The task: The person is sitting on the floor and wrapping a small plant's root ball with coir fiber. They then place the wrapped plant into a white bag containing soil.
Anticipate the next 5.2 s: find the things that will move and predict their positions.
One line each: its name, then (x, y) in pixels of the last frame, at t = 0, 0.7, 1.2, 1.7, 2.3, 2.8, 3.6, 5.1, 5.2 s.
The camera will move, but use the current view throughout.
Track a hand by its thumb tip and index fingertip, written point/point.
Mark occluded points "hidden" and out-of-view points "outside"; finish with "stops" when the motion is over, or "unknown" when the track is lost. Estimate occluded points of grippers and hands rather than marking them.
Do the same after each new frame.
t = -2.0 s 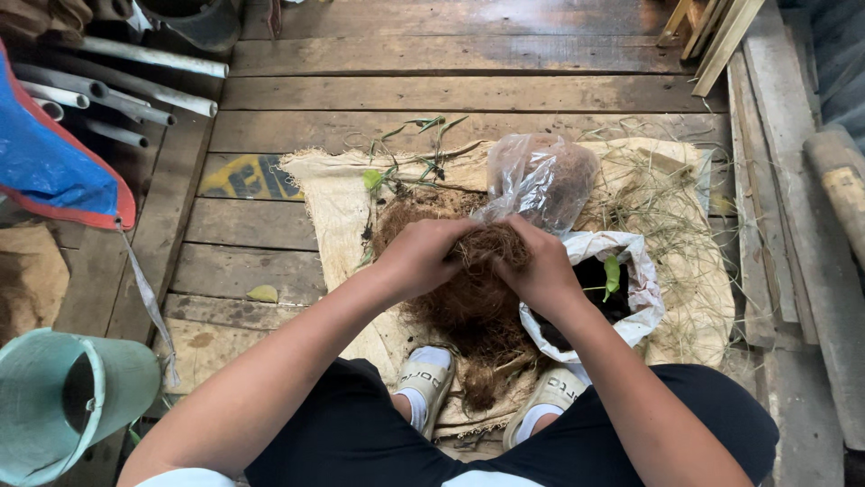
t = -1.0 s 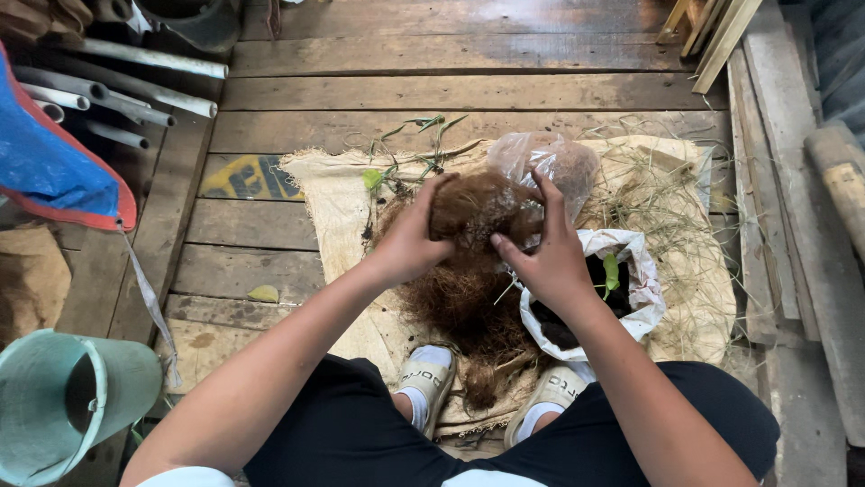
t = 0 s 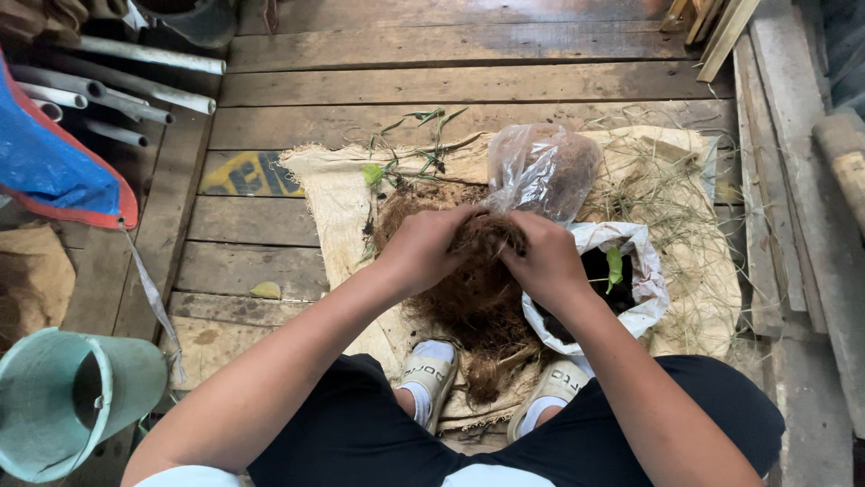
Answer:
small clump of brown coir fiber: (487, 241) (475, 202) (484, 226) (472, 226) (497, 231) (489, 206) (487, 218) (548, 176) (539, 186)
left hand: (472, 252)/(486, 210) (451, 183)/(447, 151) (450, 242)/(455, 181) (439, 242)/(446, 182) (496, 259)/(483, 192) (471, 218)/(447, 161) (470, 215)/(472, 173) (484, 231)/(479, 188) (478, 197)/(486, 182)
right hand: (497, 246)/(499, 215) (483, 240)/(556, 168) (494, 254)/(519, 217) (494, 264)/(510, 210) (506, 233)/(514, 197) (507, 217)/(546, 169) (519, 228)/(527, 175) (555, 190)/(626, 144) (512, 230)/(587, 171)

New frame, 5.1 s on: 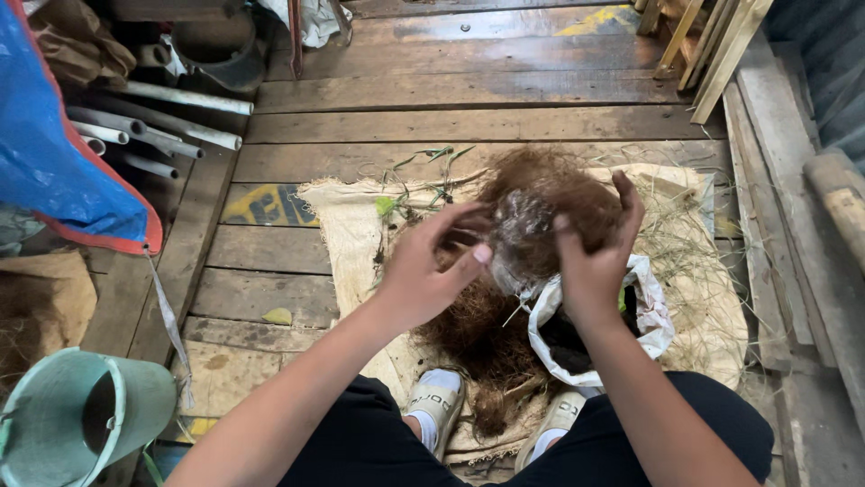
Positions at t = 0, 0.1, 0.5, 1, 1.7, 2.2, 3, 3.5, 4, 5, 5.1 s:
small clump of brown coir fiber: (547, 207) (538, 216) (460, 223) (477, 225) (475, 226) (464, 223) (526, 262) (482, 266) (464, 254) (505, 287) (507, 279)
left hand: (487, 256)/(483, 217) (481, 225)/(489, 212) (461, 223)/(433, 180) (475, 247)/(456, 182) (477, 246)/(459, 182) (460, 234)/(441, 188) (424, 206)/(428, 169) (426, 215)/(493, 249) (403, 204)/(466, 204) (491, 245)/(497, 247) (484, 233)/(494, 239)
right hand: (554, 220)/(619, 179) (513, 256)/(582, 203) (512, 255)/(545, 208) (522, 241)/(526, 233) (511, 264)/(512, 253) (471, 314)/(469, 273) (555, 243)/(548, 199) (454, 346)/(453, 305) (494, 297)/(488, 281) (479, 308)/(477, 285) (483, 306)/(483, 301)

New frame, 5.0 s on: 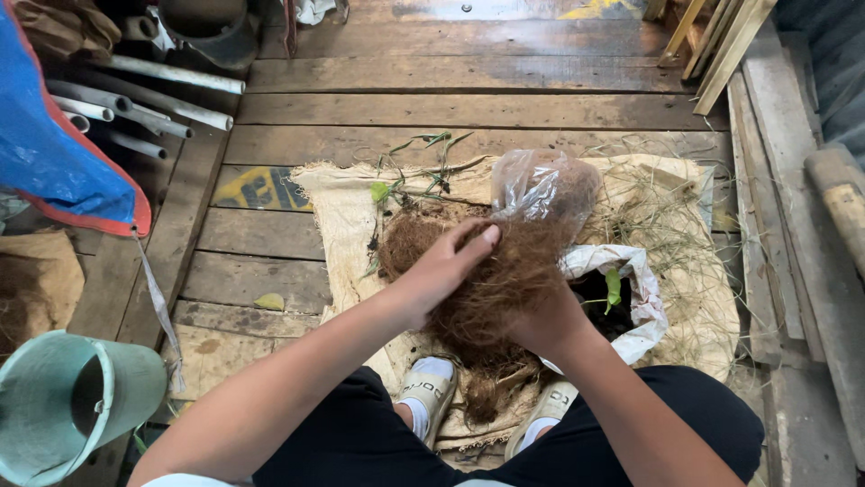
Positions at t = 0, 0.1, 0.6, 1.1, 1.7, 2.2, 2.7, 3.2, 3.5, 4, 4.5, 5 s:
small clump of brown coir fiber: (504, 277) (506, 268) (488, 215) (507, 210) (511, 236) (520, 238) (493, 232) (499, 225) (499, 226) (510, 227) (495, 241) (495, 181)
left hand: (491, 234)/(496, 235) (483, 221)/(493, 227) (427, 195)/(435, 179) (398, 191)/(429, 137) (488, 241)/(451, 203) (502, 256)/(454, 155) (464, 233)/(467, 215) (490, 253)/(479, 240) (490, 244)/(489, 233) (446, 255)/(415, 170) (489, 274)/(495, 206) (440, 187)/(443, 135)
right hand: (477, 298)/(475, 275) (480, 296)/(481, 291) (575, 236)/(583, 179) (545, 243)/(582, 186) (533, 249)/(539, 226) (542, 236)/(550, 219) (512, 251)/(561, 183) (507, 250)/(518, 216) (504, 251)/(508, 226) (523, 233)/(530, 219) (494, 264)/(497, 237) (537, 222)/(567, 166)

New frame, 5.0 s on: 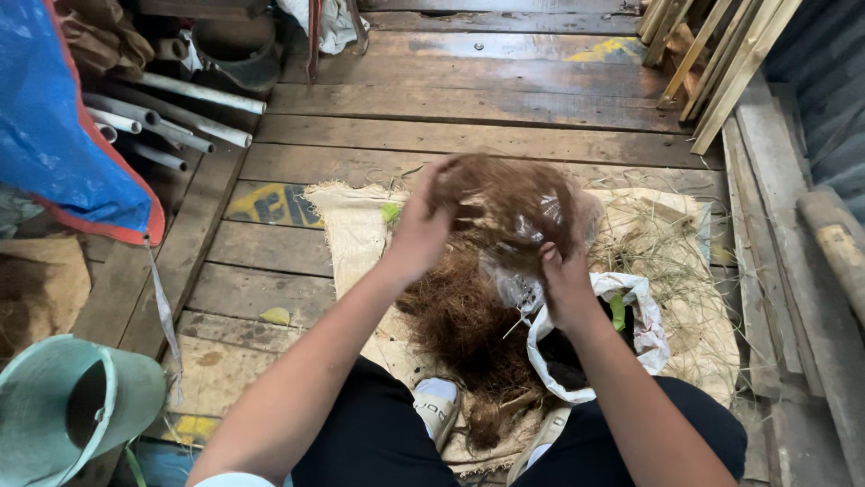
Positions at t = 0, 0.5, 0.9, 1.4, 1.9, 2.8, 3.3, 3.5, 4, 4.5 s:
small clump of brown coir fiber: (504, 206) (548, 211) (543, 215) (536, 219) (541, 232) (543, 193) (520, 216) (530, 222) (501, 176) (528, 200)
left hand: (453, 209)/(457, 161) (530, 246)/(488, 157) (495, 232)/(506, 175) (502, 232)/(506, 180) (503, 256)/(521, 190) (534, 243)/(522, 218) (513, 231)/(488, 184) (504, 238)/(501, 213) (472, 190)/(457, 161) (482, 220)/(487, 171)
right hand: (544, 244)/(570, 194) (570, 221)/(586, 196) (547, 233)/(558, 209) (532, 241)/(537, 218) (544, 240)/(547, 232) (531, 229)/(546, 212) (548, 230)/(561, 206) (548, 230)/(567, 199) (569, 222)/(590, 209) (529, 233)/(537, 225)

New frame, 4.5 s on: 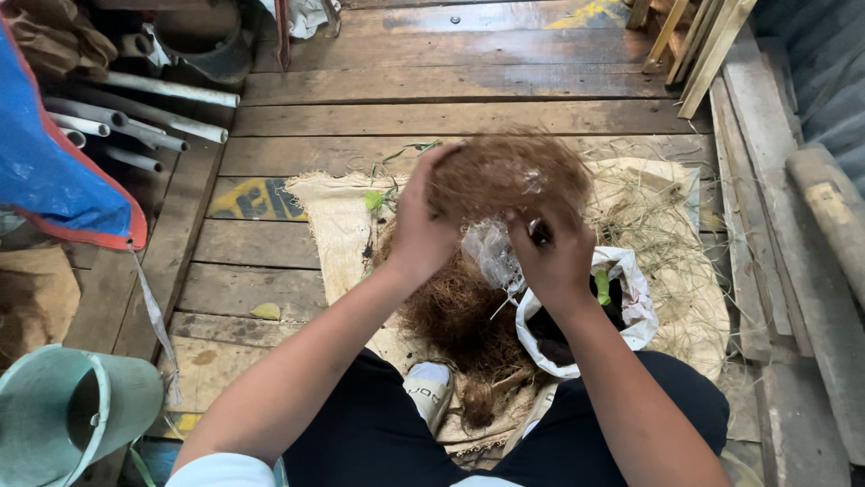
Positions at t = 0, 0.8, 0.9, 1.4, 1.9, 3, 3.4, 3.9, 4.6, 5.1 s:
small clump of brown coir fiber: (510, 180) (549, 166) (533, 165) (501, 215) (502, 215) (505, 199) (503, 202) (499, 203) (497, 205) (504, 209)
left hand: (464, 204)/(464, 152) (514, 221)/(429, 131) (509, 221)/(415, 118) (489, 238)/(483, 192) (493, 239)/(493, 214) (479, 204)/(479, 177) (490, 218)/(479, 194) (488, 215)/(485, 198) (491, 228)/(487, 204) (496, 230)/(472, 173)
right hand: (512, 214)/(520, 206) (543, 199)/(543, 192) (538, 198)/(544, 186) (512, 216)/(525, 191) (507, 231)/(517, 208) (527, 211)/(545, 185) (513, 216)/(516, 201) (510, 218)/(523, 194) (506, 220)/(513, 210) (510, 222)/(516, 223)

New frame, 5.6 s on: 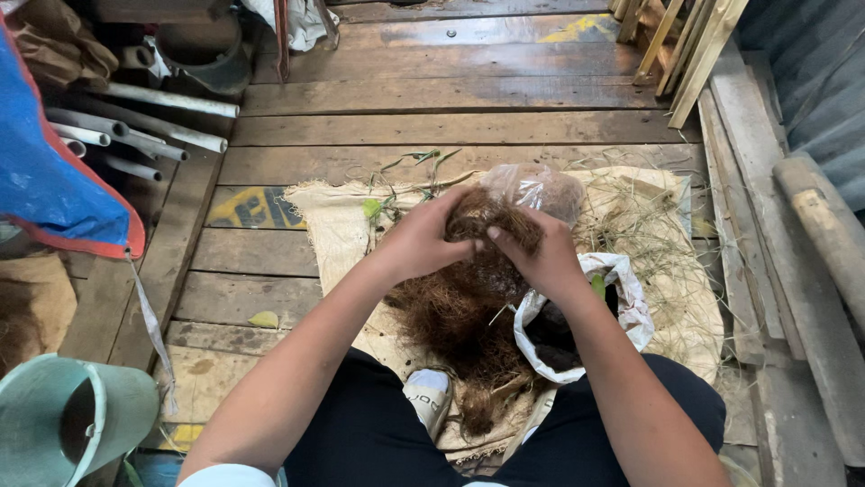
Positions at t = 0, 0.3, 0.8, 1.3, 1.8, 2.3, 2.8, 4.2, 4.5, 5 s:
small clump of brown coir fiber: (492, 227) (475, 206) (496, 202) (493, 201) (505, 210) (505, 215) (513, 224) (502, 212) (511, 215) (474, 212)
left hand: (483, 250)/(480, 196) (441, 192)/(449, 169) (477, 213)/(460, 181) (473, 215)/(469, 204) (480, 227)/(460, 164) (481, 229)/(485, 193) (490, 243)/(506, 184) (485, 242)/(472, 189) (491, 234)/(442, 148) (440, 204)/(446, 171)
right hand: (490, 235)/(499, 217) (513, 230)/(535, 168) (517, 216)/(518, 205) (502, 223)/(516, 199) (521, 211)/(531, 186) (510, 220)/(528, 190) (503, 238)/(510, 201) (504, 223)/(543, 192) (516, 217)/(534, 195) (538, 211)/(544, 168)

